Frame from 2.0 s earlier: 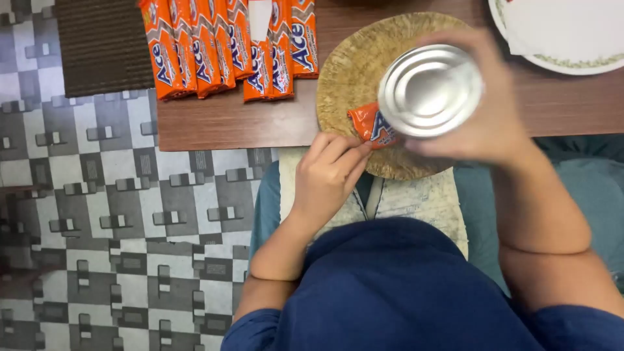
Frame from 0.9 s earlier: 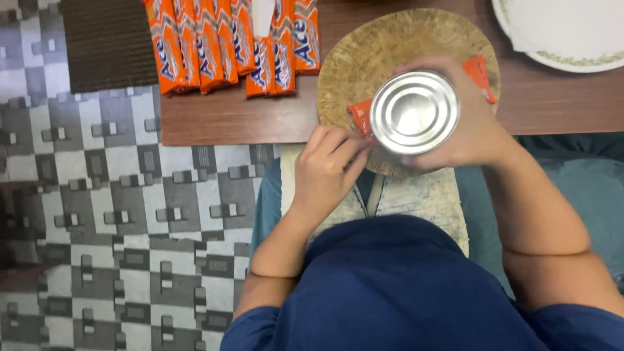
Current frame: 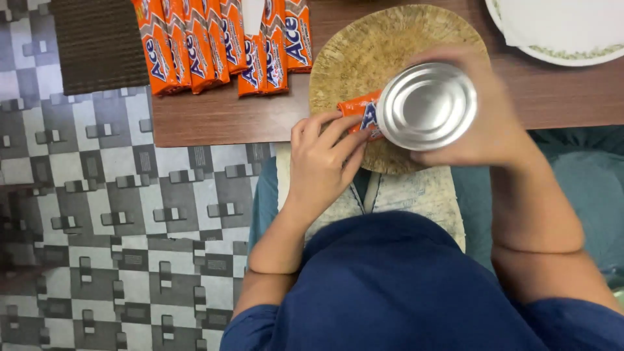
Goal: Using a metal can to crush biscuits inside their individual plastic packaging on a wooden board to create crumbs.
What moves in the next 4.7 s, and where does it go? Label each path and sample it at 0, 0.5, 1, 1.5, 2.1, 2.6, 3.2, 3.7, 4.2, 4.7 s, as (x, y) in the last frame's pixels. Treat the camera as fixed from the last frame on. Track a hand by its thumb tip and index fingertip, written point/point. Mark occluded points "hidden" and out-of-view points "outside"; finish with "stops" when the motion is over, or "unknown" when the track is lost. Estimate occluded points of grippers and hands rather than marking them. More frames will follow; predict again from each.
metal can: (426, 108) (442, 102) (435, 86) (423, 69) (425, 78) (419, 99) (388, 106) (388, 104) (380, 100) (384, 91)
orange Ace biscuit packet: (374, 110) (387, 109) (385, 107) (379, 112) (368, 114) (366, 116) (405, 100) (409, 100) (403, 103) (405, 93)
left hand: (364, 140)/(366, 132) (362, 138)/(364, 133) (377, 138)/(379, 123) (375, 137)/(378, 130) (369, 136)/(342, 91) (362, 142)/(335, 82) (361, 145)/(332, 85) (360, 146)/(331, 85) (363, 153)/(324, 82) (356, 148)/(316, 81)
right hand: (409, 154)/(424, 59) (421, 151)/(438, 48) (417, 133)/(433, 38) (391, 117)/(433, 13) (401, 134)/(428, 20) (402, 150)/(409, 50) (383, 153)/(382, 59) (379, 152)/(383, 57) (367, 149)/(377, 56) (364, 139)/(383, 41)

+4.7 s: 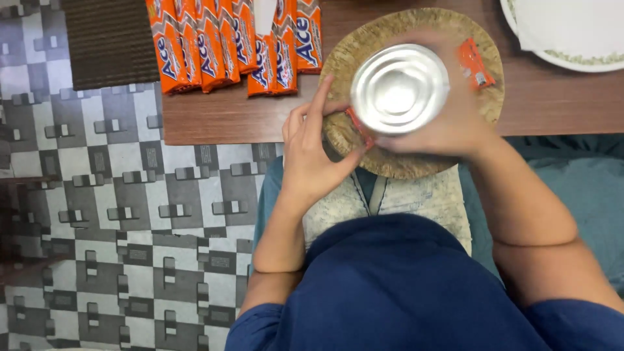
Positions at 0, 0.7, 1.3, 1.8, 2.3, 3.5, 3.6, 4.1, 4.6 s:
metal can: (399, 91) (423, 86) (448, 97) (487, 103) (427, 109) (482, 94) (459, 90) (459, 84) (447, 93)
orange Ace biscuit packet: (419, 94) (368, 116) (387, 111) (404, 102) (376, 114) (405, 108) (402, 104) (398, 108) (390, 106)
left hand: (366, 148)/(329, 79) (363, 149)/(331, 85) (368, 145)/(362, 115) (376, 146)/(384, 138) (369, 146)/(382, 143) (381, 141)/(393, 136) (385, 138)/(398, 128) (387, 135)/(401, 125) (382, 136)/(404, 119)
right hand: (376, 139)/(400, 41) (392, 138)/(430, 28) (424, 152)/(450, 41) (446, 167)/(496, 39) (414, 152)/(419, 63) (441, 141)/(496, 35) (435, 134)/(463, 39) (436, 130)/(461, 31) (435, 141)/(448, 46)

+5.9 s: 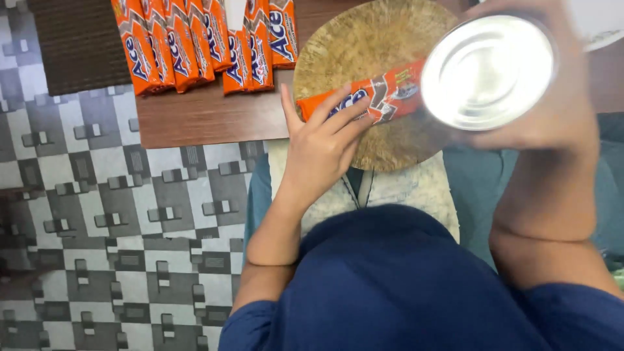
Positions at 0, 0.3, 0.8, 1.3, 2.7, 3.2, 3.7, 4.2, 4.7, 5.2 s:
metal can: (485, 75) (467, 66) (478, 71) (478, 72) (485, 48) (433, 52) (454, 47) (407, 67) (446, 54) (442, 58)
left hand: (363, 127)/(375, 121) (359, 129)/(372, 120) (359, 130)/(371, 121) (357, 131)/(370, 124) (357, 130)/(368, 124) (360, 130)/(371, 122) (352, 129)/(338, 84) (356, 130)/(336, 83) (355, 131)/(336, 85) (359, 131)/(342, 86)
right hand: (448, 137)/(489, 12) (440, 127)/(458, 13) (446, 127)/(474, 11) (453, 136)/(468, 15) (444, 108)/outside (405, 113)/outside (419, 104)/outside (389, 121)/(407, 16) (418, 119)/(440, 5) (411, 118)/outside

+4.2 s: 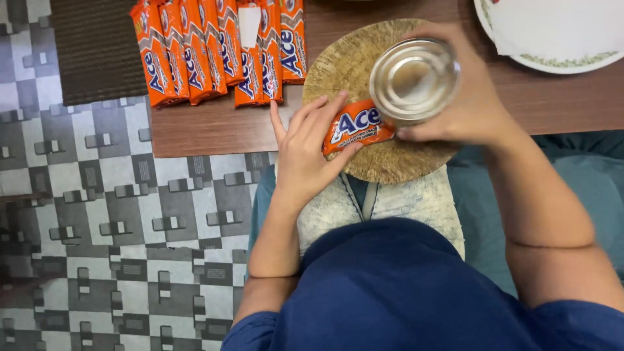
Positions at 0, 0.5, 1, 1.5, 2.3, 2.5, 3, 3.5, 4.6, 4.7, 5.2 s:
metal can: (413, 83) (450, 72) (446, 75) (440, 75) (404, 92) (394, 87) (383, 86) (373, 85) (367, 80) (365, 83) (363, 85)
orange Ace biscuit packet: (377, 118) (388, 116) (388, 117) (381, 118) (350, 124) (352, 124) (395, 103) (394, 103) (394, 94) (394, 96) (389, 95)
left hand: (364, 142)/(345, 97) (363, 142)/(345, 99) (366, 143)/(350, 100) (350, 145)/(340, 121) (348, 146)/(334, 112) (354, 146)/(329, 101) (361, 152)/(327, 93) (358, 151)/(316, 87) (352, 143)/(311, 86) (353, 142)/(310, 87) (350, 143)/(314, 113)
right hand: (396, 133)/(413, 36) (424, 131)/(444, 26) (417, 131)/(452, 18) (409, 127)/(451, 17) (379, 144)/(406, 36) (370, 133)/(394, 34) (370, 135)/(384, 43) (357, 134)/(374, 42) (351, 132)/(371, 38) (350, 134)/(367, 38) (351, 133)/(363, 40)

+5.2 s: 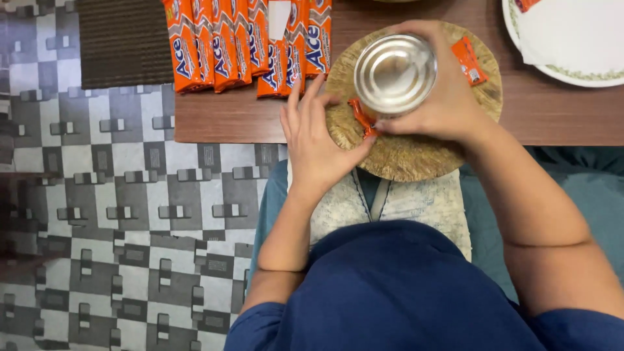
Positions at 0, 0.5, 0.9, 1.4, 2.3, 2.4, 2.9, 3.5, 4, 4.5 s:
metal can: (395, 76) (389, 75) (398, 71) (414, 83) (464, 69) (432, 82) (465, 67) (480, 64) (472, 61) (507, 64)
orange Ace biscuit packet: (417, 90) (416, 91) (419, 91) (373, 111) (403, 100) (384, 108) (408, 100) (406, 100) (400, 101) (392, 102)
left hand: (374, 135)/(341, 103) (371, 137)/(329, 93) (373, 137)/(323, 85) (373, 138)/(353, 95) (372, 131)/(370, 128) (381, 134)/(379, 118) (376, 127)/(378, 127) (379, 129)/(386, 128) (391, 127)/(399, 120) (398, 129)/(407, 117)
right hand: (378, 123)/(400, 32) (373, 125)/(390, 29) (378, 120)/(399, 22) (403, 130)/(413, 41) (433, 125)/(469, 11) (413, 127)/(434, 38) (434, 119)/(468, 12) (447, 115)/(484, 13) (444, 114)/(478, 17) (469, 121)/(517, 6)

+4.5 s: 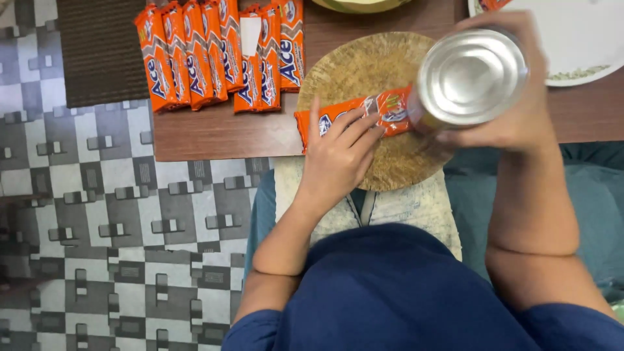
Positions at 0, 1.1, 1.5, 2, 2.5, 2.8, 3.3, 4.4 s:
metal can: (468, 81) (462, 73) (443, 90) (488, 75) (473, 80) (385, 104) (336, 124) (383, 97)
orange Ace biscuit packet: (367, 116) (364, 117) (362, 117) (361, 125) (361, 124) (345, 134) (319, 153) (347, 130)
left hand: (374, 142)/(381, 130) (373, 138)/(379, 132) (369, 139)/(376, 133) (310, 164)/(335, 140) (305, 130)/(298, 108) (305, 143)/(291, 117) (296, 145)/(267, 112) (336, 147)/(328, 139)
right hand: (436, 136)/(473, 25) (431, 130)/(463, 20) (433, 142)/(443, 39) (445, 135)/(500, 18) (422, 139)/(505, 12) (357, 153)/(383, 51) (332, 171)/(327, 85) (367, 146)/(384, 53)

